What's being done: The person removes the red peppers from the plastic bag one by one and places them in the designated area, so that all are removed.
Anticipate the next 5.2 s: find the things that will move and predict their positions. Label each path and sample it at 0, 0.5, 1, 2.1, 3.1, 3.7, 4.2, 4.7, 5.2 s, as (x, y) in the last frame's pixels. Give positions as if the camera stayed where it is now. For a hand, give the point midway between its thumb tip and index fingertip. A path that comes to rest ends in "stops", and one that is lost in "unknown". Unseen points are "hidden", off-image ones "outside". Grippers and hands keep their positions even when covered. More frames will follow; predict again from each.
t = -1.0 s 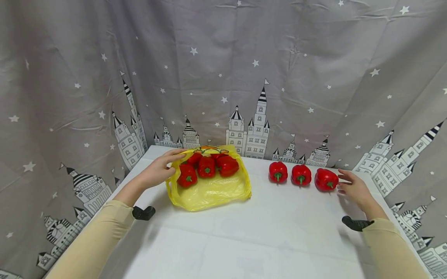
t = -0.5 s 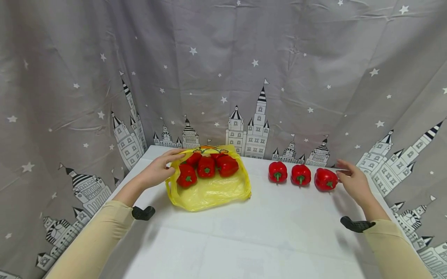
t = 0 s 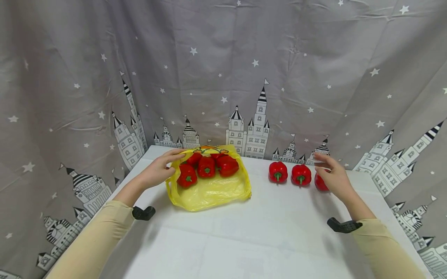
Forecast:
right hand: (306, 159) (278, 164) (255, 170) (215, 173) (186, 179) (185, 178) (184, 175) (184, 176) (184, 183)

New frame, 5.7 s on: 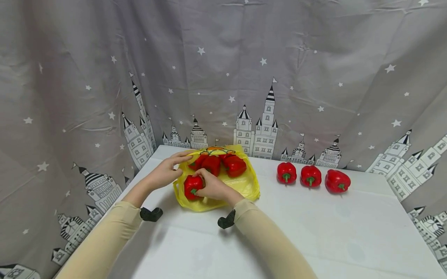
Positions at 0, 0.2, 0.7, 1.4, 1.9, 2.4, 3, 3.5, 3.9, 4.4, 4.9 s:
red bell pepper: (193, 188) (195, 190) (199, 193) (204, 190) (217, 186) (239, 184) (271, 179) (303, 176) (328, 175) (356, 175) (365, 186)
right hand: (187, 185) (187, 187) (190, 189) (195, 186) (208, 181) (231, 180) (264, 177) (296, 173) (321, 171) (345, 171) (357, 181)

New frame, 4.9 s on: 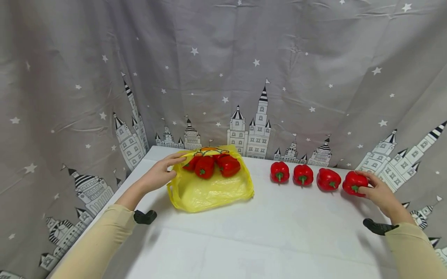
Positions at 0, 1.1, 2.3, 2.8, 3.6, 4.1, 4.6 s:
right hand: (346, 179) (350, 182) (352, 166) (306, 160) (251, 165) (232, 170) (220, 172)

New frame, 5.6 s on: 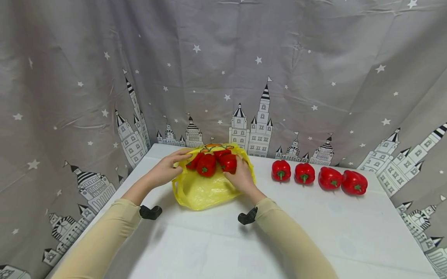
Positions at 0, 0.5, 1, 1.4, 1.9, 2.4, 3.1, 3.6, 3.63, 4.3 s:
red bell pepper: (228, 164) (228, 162) (225, 171) (222, 178) (220, 182) (220, 182) (220, 182) (221, 181) (221, 181) (227, 180)
right hand: (222, 163) (220, 161) (217, 168) (214, 176) (211, 180) (211, 178) (210, 180) (212, 179) (212, 179) (218, 178)

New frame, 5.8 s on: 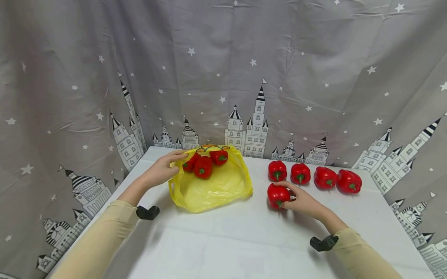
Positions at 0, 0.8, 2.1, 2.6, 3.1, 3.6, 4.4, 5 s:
left hand: (176, 161) (175, 152) stops
right hand: (269, 194) (271, 194) (279, 177) (220, 174) (204, 167) (201, 164) (196, 166) (196, 169)

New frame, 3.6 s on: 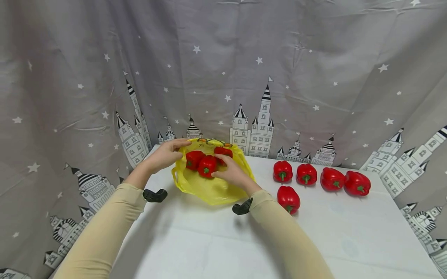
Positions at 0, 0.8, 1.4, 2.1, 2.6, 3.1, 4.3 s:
red bell pepper: (207, 167) (208, 167) (208, 172) (208, 173) (209, 173) (212, 172) (275, 168)
right hand: (205, 163) (200, 165) (200, 169) (199, 170) (200, 171) (203, 169) (266, 166)

